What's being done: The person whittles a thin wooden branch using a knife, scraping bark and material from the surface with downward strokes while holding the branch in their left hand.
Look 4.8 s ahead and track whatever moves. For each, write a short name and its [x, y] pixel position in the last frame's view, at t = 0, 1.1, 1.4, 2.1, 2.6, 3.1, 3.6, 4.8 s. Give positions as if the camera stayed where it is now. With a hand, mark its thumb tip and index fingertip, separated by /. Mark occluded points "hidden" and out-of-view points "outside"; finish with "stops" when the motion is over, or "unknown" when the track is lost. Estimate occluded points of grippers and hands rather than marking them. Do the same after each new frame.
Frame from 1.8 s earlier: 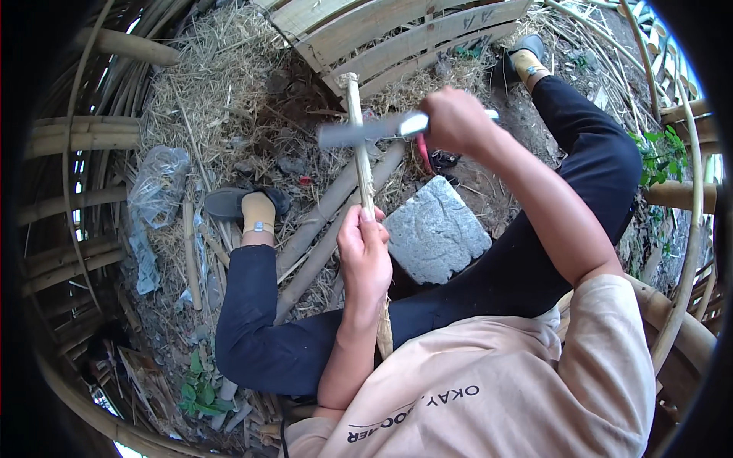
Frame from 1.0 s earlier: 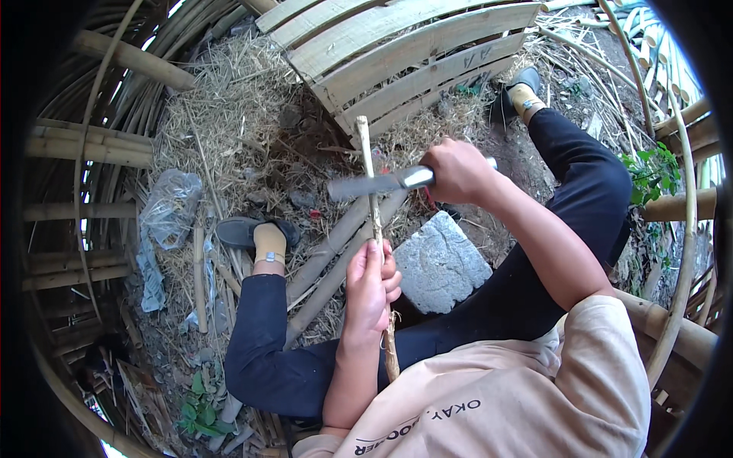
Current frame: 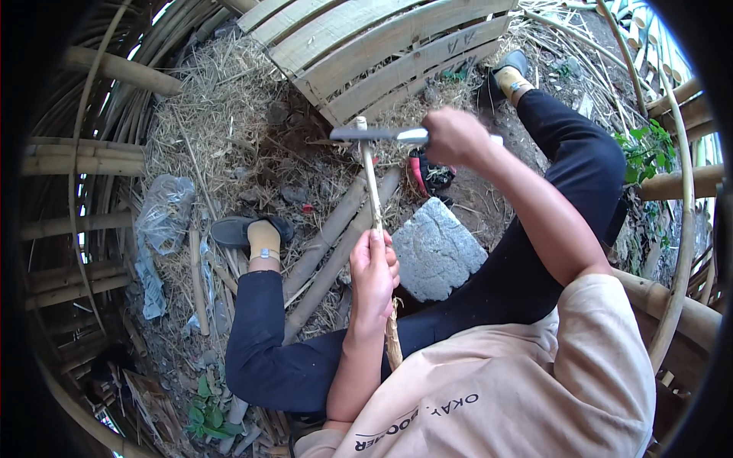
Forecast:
metal-handled knife: [410, 135] [406, 132] [397, 169] [395, 176] [398, 169] [408, 112] [421, 105] [438, 85]
right hand: [435, 150]/[434, 144] [431, 143]/[428, 137] [413, 171]/[411, 153] [416, 185]/[418, 174] [423, 172]/[421, 162] [425, 136]/[428, 130] [429, 122]/[435, 114] [412, 106]/[434, 117]

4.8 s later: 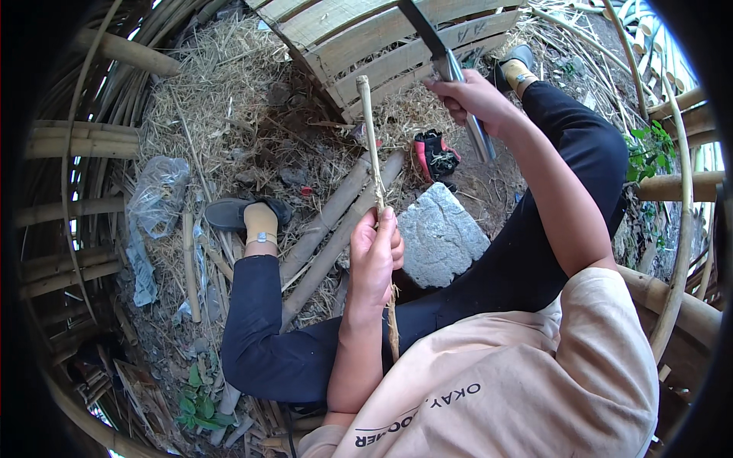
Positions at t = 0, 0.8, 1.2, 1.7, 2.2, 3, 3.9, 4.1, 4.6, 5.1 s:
thin wooden branch: [380, 204] [388, 200] [379, 202] [383, 205] [393, 204] [395, 207] [386, 206] [387, 205] [393, 204] [400, 205]
metal-handled knife: [450, 69] [422, 96] [441, 90] [416, 105] [436, 92] [430, 100] [435, 71] [432, 100] [435, 87] [442, 69]
left hand: [390, 208]/[396, 223] [383, 205]/[400, 218] [384, 206]/[394, 216] [389, 213]/[389, 192] [398, 212]/[398, 191] [400, 213]/[405, 194] [392, 214]/[397, 194] [391, 213]/[396, 194] [397, 215]/[404, 195] [402, 214]/[409, 195]
right hand: [422, 87]/[444, 100] [414, 112]/[431, 115] [415, 92]/[435, 111] [412, 127]/[431, 124] [456, 98]/[451, 89] [455, 104]/[452, 100] [452, 87]/[443, 76] [452, 110]/[445, 102] [456, 81]/[451, 79] [443, 84]/[445, 76]

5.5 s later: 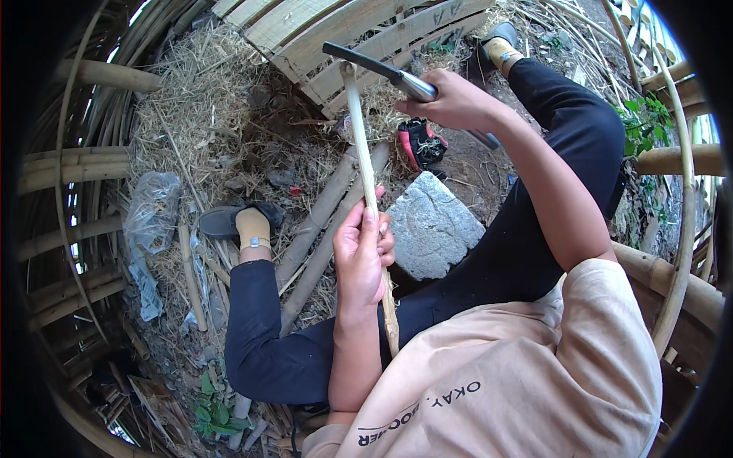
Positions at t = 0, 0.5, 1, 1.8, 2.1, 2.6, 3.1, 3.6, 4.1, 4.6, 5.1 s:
metal-handled knife: [412, 86] [406, 93] [398, 103] [395, 108] [396, 109] [400, 110] [400, 114] [391, 127] [397, 99] [392, 102] [385, 110]
right hand: [398, 110]/[430, 110] [386, 119]/[421, 123] [374, 125]/[407, 137] [371, 132]/[394, 140] [377, 136]/[400, 142] [381, 142]/[410, 146] [385, 147]/[405, 148] [389, 154]/[407, 146] [392, 119]/[406, 105] [383, 115]/[395, 102] [375, 118]/[387, 114]

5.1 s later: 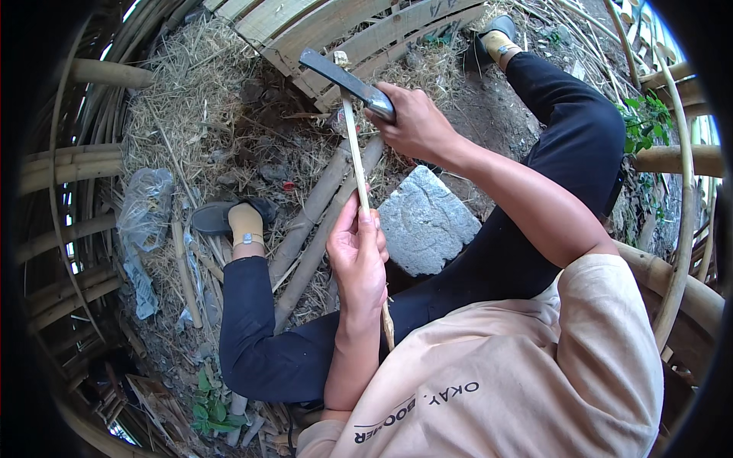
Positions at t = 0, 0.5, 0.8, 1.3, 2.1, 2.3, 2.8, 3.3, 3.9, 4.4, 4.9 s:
metal-handled knife: [378, 103] [379, 104] [377, 102] [376, 107] [389, 73] [391, 82] [391, 86] [390, 89] [404, 83] [397, 94] [412, 70]
right hand: [368, 112]/[380, 107] [365, 110]/[380, 109] [363, 110]/[378, 109] [362, 117]/[374, 113] [370, 88]/[372, 88] [366, 101]/[373, 90] [367, 110]/[382, 104] [387, 109]/[394, 101] [417, 106]/[411, 95] [421, 104]/[414, 91] [425, 74]/[426, 66]

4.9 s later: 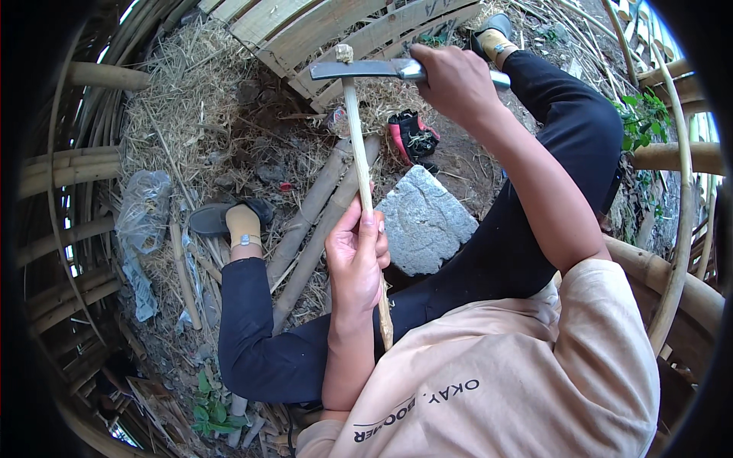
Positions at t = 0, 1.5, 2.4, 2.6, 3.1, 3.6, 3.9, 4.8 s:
thin wooden branch: [365, 195] [381, 193] [373, 203] [373, 188] [384, 196] [397, 203] [366, 198] [342, 203]
metal-handled knife: [408, 70] [413, 54] [404, 79] [408, 70] [436, 39] [449, 17] [443, 40] [377, 127]
left hand: [373, 212]/[369, 183] [381, 209]/[390, 180] [375, 213]/[381, 187] [374, 211]/[384, 186] [383, 216]/[396, 188] [394, 217]/[405, 192] [365, 209]/[379, 190] [337, 206]/[354, 198]
right hand: [420, 74]/[422, 66] [409, 61]/[419, 58] [422, 89]/[422, 81] [423, 68]/[419, 61] [431, 31]/[441, 21] [449, 23]/[446, 5] [421, 60]/[435, 49] [384, 142]/[399, 132]

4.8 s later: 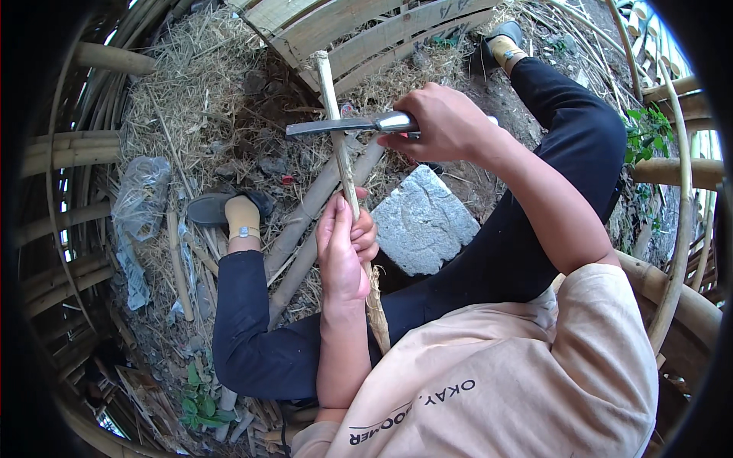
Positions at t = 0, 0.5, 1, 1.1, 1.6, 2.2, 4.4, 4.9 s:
thin wooden branch: [350, 197] [368, 189] [360, 196] [363, 194] [371, 192] [366, 193] [368, 189] [355, 195]
metal-handled knife: [389, 123] [413, 64] [389, 123] [390, 123] [413, 62] [402, 71] [409, 73] [381, 136]
left hand: [346, 199]/[363, 192] [373, 204]/[387, 199] [359, 200]/[376, 199] [359, 201]/[377, 201] [369, 203]/[386, 204] [365, 205]/[382, 209] [366, 202]/[386, 204] [355, 201]/[374, 202]
right hand: [396, 138]/[411, 130] [429, 76]/[424, 66] [412, 127]/[411, 119] [409, 125]/[410, 118] [427, 73]/[423, 65] [417, 78]/[413, 73] [417, 91]/[415, 82] [401, 132]/[400, 127]

